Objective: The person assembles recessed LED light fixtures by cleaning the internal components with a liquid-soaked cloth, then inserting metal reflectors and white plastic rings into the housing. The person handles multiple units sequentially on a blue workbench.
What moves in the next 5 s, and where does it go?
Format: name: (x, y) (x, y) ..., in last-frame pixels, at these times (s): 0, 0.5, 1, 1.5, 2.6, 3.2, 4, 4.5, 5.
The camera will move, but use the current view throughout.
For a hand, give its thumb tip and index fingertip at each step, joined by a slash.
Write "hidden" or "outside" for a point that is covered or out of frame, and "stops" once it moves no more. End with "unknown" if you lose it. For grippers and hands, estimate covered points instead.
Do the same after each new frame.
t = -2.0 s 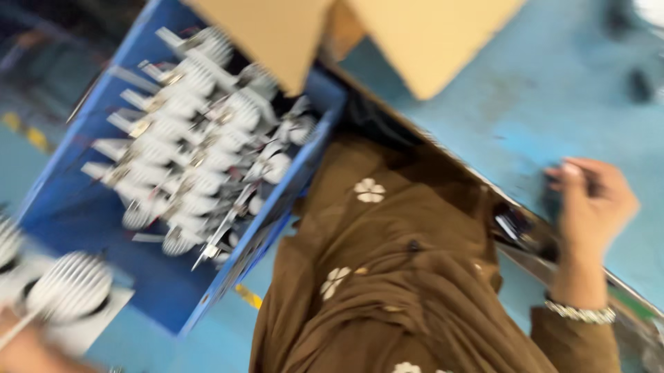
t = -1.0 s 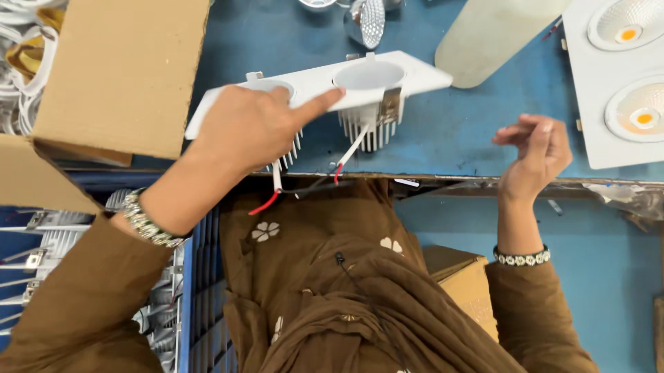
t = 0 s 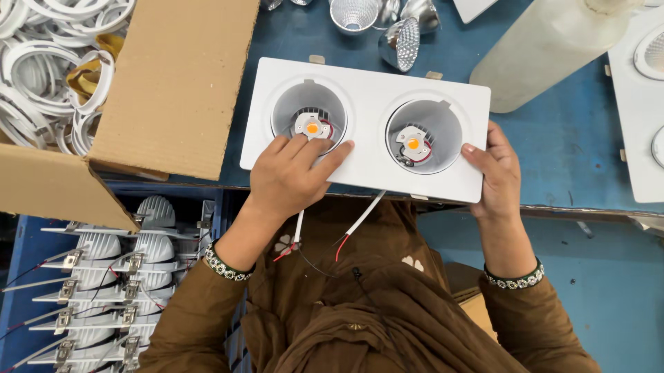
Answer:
white double LED light housing: (366, 130) (372, 130) (376, 131) (376, 141) (363, 121) (363, 112) (355, 87) stops
yellow cleaning cloth: (89, 73) (89, 73) (89, 73) (89, 73) outside (100, 95) (284, 238) (341, 239) (359, 259)
translucent plastic bottle: (550, 50) (550, 50) (550, 50) (550, 50) (550, 50) (550, 50) (550, 50) (531, 38) (490, 168)
left hand: (327, 162)/(351, 139) (233, 170)/(225, 151) (290, 180)/(299, 166) (283, 173)/(261, 134) (19, 25)/(24, 21) outside (263, 234)/(248, 210) (337, 230)/(340, 222) (362, 234)/(370, 218)
right hand: (467, 145)/(467, 119) (472, 148)/(471, 121) (473, 153)/(474, 124) (472, 161)/(477, 131) (463, 135)/(464, 109) (459, 118)/(446, 92) (499, 95)/(497, 90) (489, 78)/(600, 20) (468, 177)/(520, 138)

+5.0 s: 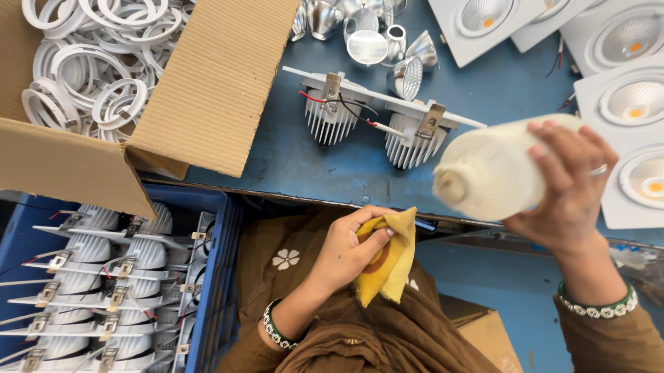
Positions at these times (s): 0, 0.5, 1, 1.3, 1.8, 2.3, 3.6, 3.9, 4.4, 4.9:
white double LED light housing: (379, 112) (379, 112) (379, 112) (379, 112) (379, 112) (379, 112) (378, 147) (375, 148) stops
yellow cleaning cloth: (387, 254) (381, 258) (383, 256) (382, 255) (315, 244) (314, 244) (351, 157) (354, 156) (358, 151) (361, 149)
translucent plastic bottle: (514, 168) (500, 149) (491, 140) (479, 163) (567, 81) (577, 99) stops
left hand: (391, 231)/(397, 218) (383, 232)/(391, 215) (383, 232)/(390, 213) (382, 233)/(390, 214) (311, 224)/(309, 210) (308, 232)/(307, 214) (430, 159)/(433, 157) (421, 158)/(419, 158) (412, 161)/(413, 153) (425, 153)/(431, 146)
right hand: (486, 183)/(537, 144) (477, 199)/(476, 169) (480, 192)/(486, 163) (473, 190)/(524, 129) (534, 98)/(618, 73) (531, 102)/(472, 107) (462, 167)/(472, 150) (462, 167)/(465, 156) (460, 168)/(465, 165) (460, 170)/(464, 166)

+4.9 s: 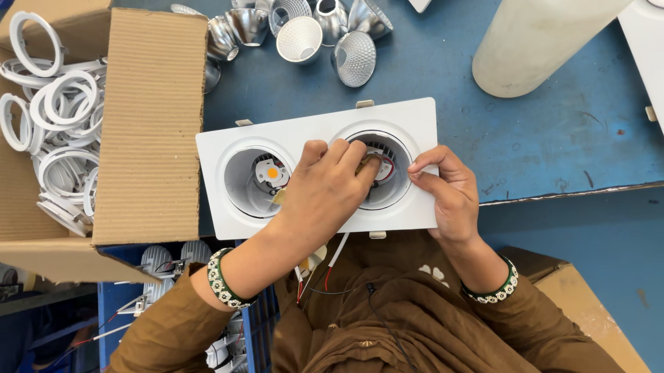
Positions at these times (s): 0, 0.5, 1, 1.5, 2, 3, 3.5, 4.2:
yellow cleaning cloth: (283, 197) (286, 196) (289, 199) (280, 171) (285, 182) (311, 232) (299, 208) (312, 228)
left hand: (359, 175)/(365, 163) (358, 176)/(359, 171) (365, 170)/(366, 171) (345, 166)/(345, 160) (348, 186)/(350, 178) (371, 184)/(383, 176) (366, 192)/(373, 186) (368, 183)/(385, 174)

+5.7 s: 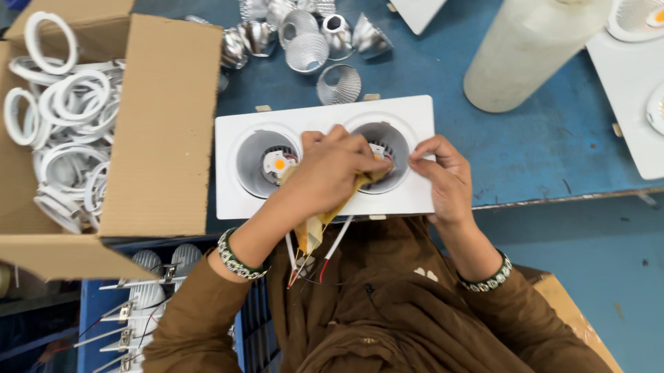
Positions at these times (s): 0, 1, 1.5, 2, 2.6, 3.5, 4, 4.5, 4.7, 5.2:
white double LED light housing: (325, 160) (341, 164) (343, 161) (344, 163) (345, 163) (344, 166) (342, 165) (345, 164) stops
yellow cleaning cloth: (324, 212) (246, 250) (261, 237) (258, 253) (270, 174) (272, 181) (249, 248) (261, 213) (254, 224) (249, 238)
left hand: (351, 166)/(382, 164) (267, 183)/(272, 177) (266, 178)/(282, 171) (266, 180)/(267, 180) (256, 178)/(258, 180) (264, 177)/(273, 165) (261, 183)/(261, 185) (280, 175)/(290, 165) (277, 179)/(290, 173) (259, 181)/(262, 187)
right hand: (415, 162)/(418, 159) (429, 165)/(430, 160) stops

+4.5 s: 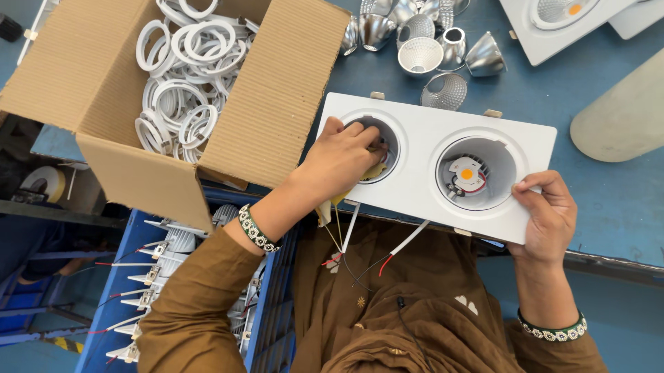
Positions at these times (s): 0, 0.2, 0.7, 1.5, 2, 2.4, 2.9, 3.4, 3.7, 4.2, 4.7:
white double LED light housing: (432, 167) (432, 165) (431, 165) (428, 164) (429, 165) (427, 166) (427, 166) (430, 159) (426, 155) (421, 152) (419, 153)
yellow cleaning cloth: (342, 189) (333, 197) (327, 206) (328, 208) (327, 209) (328, 211) (295, 187) (147, 158) (161, 157) (178, 82) (194, 110)
left hand: (372, 159)/(381, 153) (367, 162)/(378, 160) (350, 159)/(348, 165) (360, 166)/(373, 170) (357, 149)/(359, 142) (346, 164)/(347, 162) (277, 161)/(308, 158) (87, 156)/(68, 142) (84, 146)/(67, 130) (219, 119)/(199, 94) (332, 131)/(324, 99)
right hand: (521, 188)/(524, 188) (522, 187)/(527, 188) (521, 186)/(525, 187) (519, 187)/(522, 188) (519, 188)/(521, 188) (519, 189)/(522, 189) (518, 188)/(520, 188) (517, 188)/(523, 187) (515, 185)/(521, 182) (522, 180)/(527, 175) (517, 173)/(521, 168)

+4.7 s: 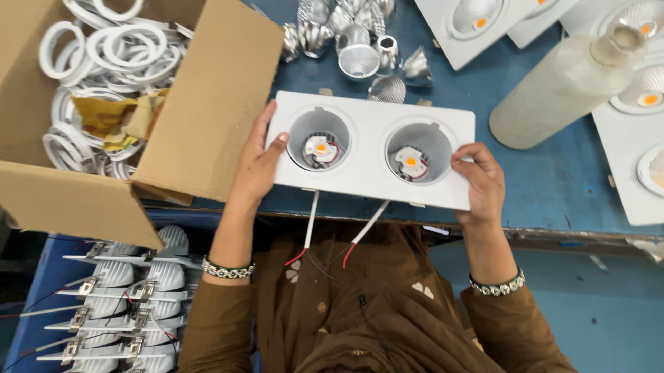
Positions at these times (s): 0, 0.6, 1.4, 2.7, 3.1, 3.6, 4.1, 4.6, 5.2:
white double LED light housing: (371, 149) (385, 160) (412, 173) (383, 177) (386, 178) (380, 176) (380, 175) (380, 173) (389, 174)
dimpled metal reflector cup: (386, 90) (386, 90) (378, 91) (444, 182) (436, 183) (441, 178) (439, 183) stops
left hand: (286, 132)/(275, 101) (297, 146)/(293, 117) (370, 102)/(384, 80) (434, 221)/(455, 160) (425, 205)/(445, 160) (425, 203)/(445, 156) (435, 210)/(436, 155) (430, 205)/(433, 154) (429, 167)/(428, 126)
right hand: (457, 161)/(460, 156) (468, 172)/(481, 161) (495, 184)/(509, 181) (483, 180)/(481, 163) (485, 180)/(482, 165) (481, 180)/(479, 166) (481, 179)/(478, 167) (463, 187)/(457, 176) (454, 194)/(454, 176)

